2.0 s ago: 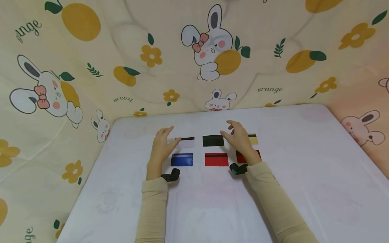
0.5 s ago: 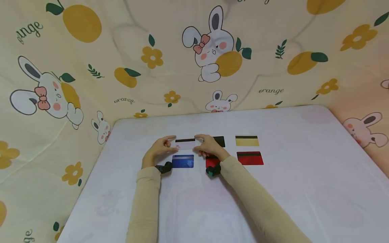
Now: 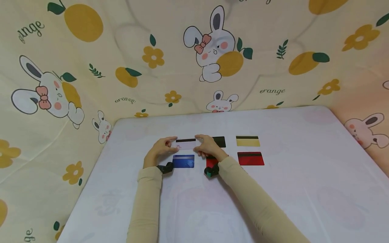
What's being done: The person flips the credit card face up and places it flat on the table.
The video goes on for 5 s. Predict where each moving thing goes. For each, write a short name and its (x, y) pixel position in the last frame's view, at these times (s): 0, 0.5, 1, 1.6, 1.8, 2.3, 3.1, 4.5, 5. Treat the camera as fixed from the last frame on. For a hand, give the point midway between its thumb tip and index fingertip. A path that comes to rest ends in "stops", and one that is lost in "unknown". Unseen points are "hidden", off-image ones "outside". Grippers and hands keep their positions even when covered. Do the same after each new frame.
left hand: (182, 143) (182, 144) (181, 144) (181, 143) (181, 143) (180, 142) (181, 144) (191, 141) (192, 142)

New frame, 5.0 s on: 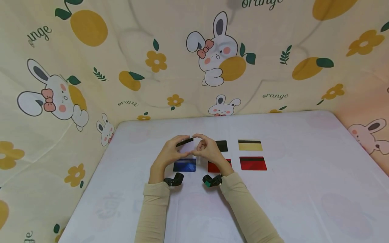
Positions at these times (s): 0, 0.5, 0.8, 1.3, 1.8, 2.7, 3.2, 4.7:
left hand: (194, 145) (193, 145) (192, 144) (191, 142) (190, 140) (189, 138) (188, 138) (183, 137)

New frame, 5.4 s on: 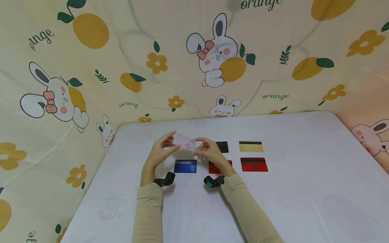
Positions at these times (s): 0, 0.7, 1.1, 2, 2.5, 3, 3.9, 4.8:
left hand: (181, 139) (182, 142) (182, 144) (184, 147) stops

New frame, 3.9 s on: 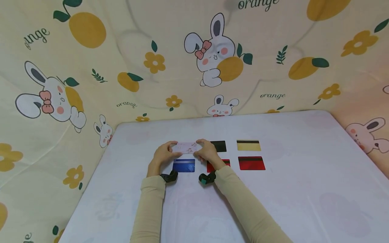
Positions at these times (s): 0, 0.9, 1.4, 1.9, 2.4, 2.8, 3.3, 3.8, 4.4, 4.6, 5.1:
left hand: (183, 148) (181, 149) (181, 154) (180, 159) (178, 165) (178, 166) (179, 166) (178, 167) (177, 164) stops
right hand: (198, 148) (198, 147) (200, 153) (197, 158) (195, 165) (196, 165) (196, 166) (196, 166) (195, 164) (195, 161) (195, 159)

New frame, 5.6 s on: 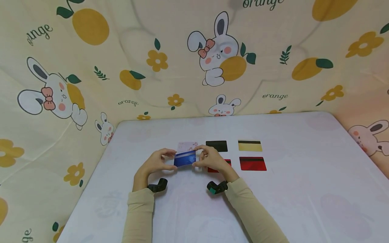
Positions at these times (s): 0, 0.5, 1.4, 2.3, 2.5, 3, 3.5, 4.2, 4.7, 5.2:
left hand: (181, 160) (185, 157) (192, 158) (193, 159) (193, 158) (191, 156) (189, 153) (189, 150) stops
right hand: (197, 157) (197, 158) (195, 158) (195, 158) (195, 157) (194, 156) (193, 156) (191, 158) stops

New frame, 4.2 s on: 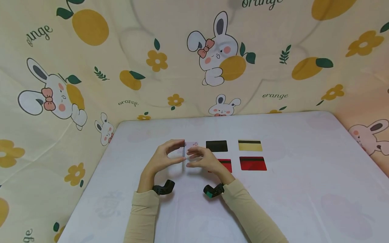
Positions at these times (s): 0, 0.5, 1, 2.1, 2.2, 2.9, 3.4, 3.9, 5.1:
left hand: (189, 150) (190, 150) (188, 148) (184, 147) (183, 147) (182, 149) (180, 150) (180, 152) (180, 159)

